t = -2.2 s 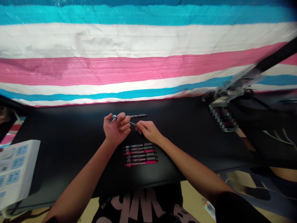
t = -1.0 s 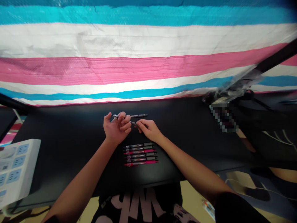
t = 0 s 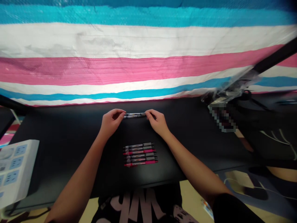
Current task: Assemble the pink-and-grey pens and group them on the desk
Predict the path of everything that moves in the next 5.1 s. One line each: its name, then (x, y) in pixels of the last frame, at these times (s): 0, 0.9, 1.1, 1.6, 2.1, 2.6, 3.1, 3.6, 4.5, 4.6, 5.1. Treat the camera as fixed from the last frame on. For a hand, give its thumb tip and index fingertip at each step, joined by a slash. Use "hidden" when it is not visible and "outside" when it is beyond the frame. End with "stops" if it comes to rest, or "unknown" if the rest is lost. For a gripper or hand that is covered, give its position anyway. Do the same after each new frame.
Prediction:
grey and clear pen: (138, 146) (138, 146) (138, 146) (138, 146) (138, 146) (138, 146) (140, 143) (137, 125) (136, 122) (136, 121) (134, 117)
left hand: (126, 114)/(126, 113) (124, 121)/(125, 120) (123, 118)/(123, 111) (125, 119)/(128, 115) (125, 119)/(127, 114) (126, 119)/(129, 115) (143, 141)/(139, 142) (137, 126)/(136, 127) (133, 124)/(134, 122) (132, 124)/(134, 123) (130, 121)/(131, 121)
right hand: (147, 112)/(145, 116) (143, 120)/(144, 119) (143, 120)/(144, 119) (143, 118)/(143, 118) (143, 118)/(140, 115) (143, 118)/(141, 115) (147, 113)/(145, 112) (145, 113)/(143, 121) (139, 120)/(140, 119) (139, 120)/(141, 122) (153, 108)/(153, 109)

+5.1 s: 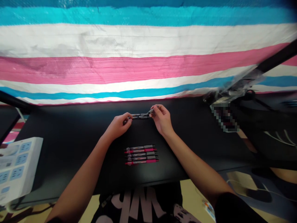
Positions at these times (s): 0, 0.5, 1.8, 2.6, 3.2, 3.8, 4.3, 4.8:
right hand: (154, 107)/(154, 108) (143, 116)/(143, 116) (146, 113)/(145, 113) (146, 112)/(145, 112) (145, 113)/(147, 115) stops

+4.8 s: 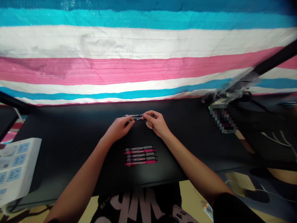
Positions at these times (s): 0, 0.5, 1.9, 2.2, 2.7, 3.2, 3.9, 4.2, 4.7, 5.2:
right hand: (144, 115)/(144, 116) (142, 117)/(141, 116) (137, 121)/(138, 123) (139, 118)/(138, 120) (167, 106)/(150, 113) (151, 110)/(150, 112) (143, 119)/(144, 116) (143, 121)/(144, 117) (146, 118)/(145, 115) (148, 113)/(144, 116)

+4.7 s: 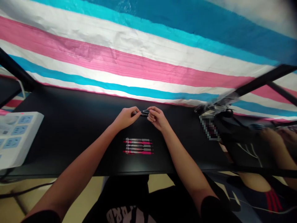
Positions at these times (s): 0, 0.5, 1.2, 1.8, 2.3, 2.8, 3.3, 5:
right hand: (150, 112)/(149, 110) (152, 108)/(148, 111) (151, 108)/(146, 110) (153, 108)/(148, 111) (154, 107)/(148, 110) (153, 107)/(148, 109) (146, 112)/(142, 113) (140, 116)/(132, 111)

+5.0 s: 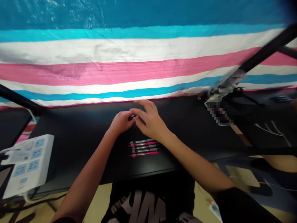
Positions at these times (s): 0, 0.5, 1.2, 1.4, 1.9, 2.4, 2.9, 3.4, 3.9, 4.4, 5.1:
grey and clear pen: hidden (134, 124) (133, 118) (134, 117) (134, 118) (134, 116) (134, 115) (133, 115) (134, 117) stops
right hand: (135, 121)/(127, 118) (137, 124)/(133, 124) (138, 121)/(135, 119) (138, 121)/(137, 119) (139, 122)/(137, 120) (140, 118)/(137, 118) (141, 119)/(140, 116) (141, 118)/(139, 117) (140, 119)/(138, 119) stops

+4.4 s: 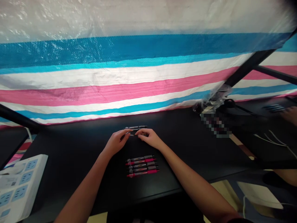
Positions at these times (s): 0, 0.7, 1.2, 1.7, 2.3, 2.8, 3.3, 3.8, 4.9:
left hand: (129, 134)/(132, 131) (129, 134)/(131, 132) (133, 140)/(135, 138) (133, 141)/(135, 140) (132, 138)/(133, 137) (132, 138)/(133, 136) (132, 138)/(132, 137) (127, 131)/(126, 132) (118, 128)/(120, 135)
right hand: (138, 136)/(135, 135) (140, 135)/(137, 134) (137, 138)/(135, 135) (138, 141)/(136, 136) (136, 138)/(137, 135) (138, 136)/(139, 134) (139, 135)/(140, 135) (140, 132)/(142, 137) (135, 139)/(139, 139)

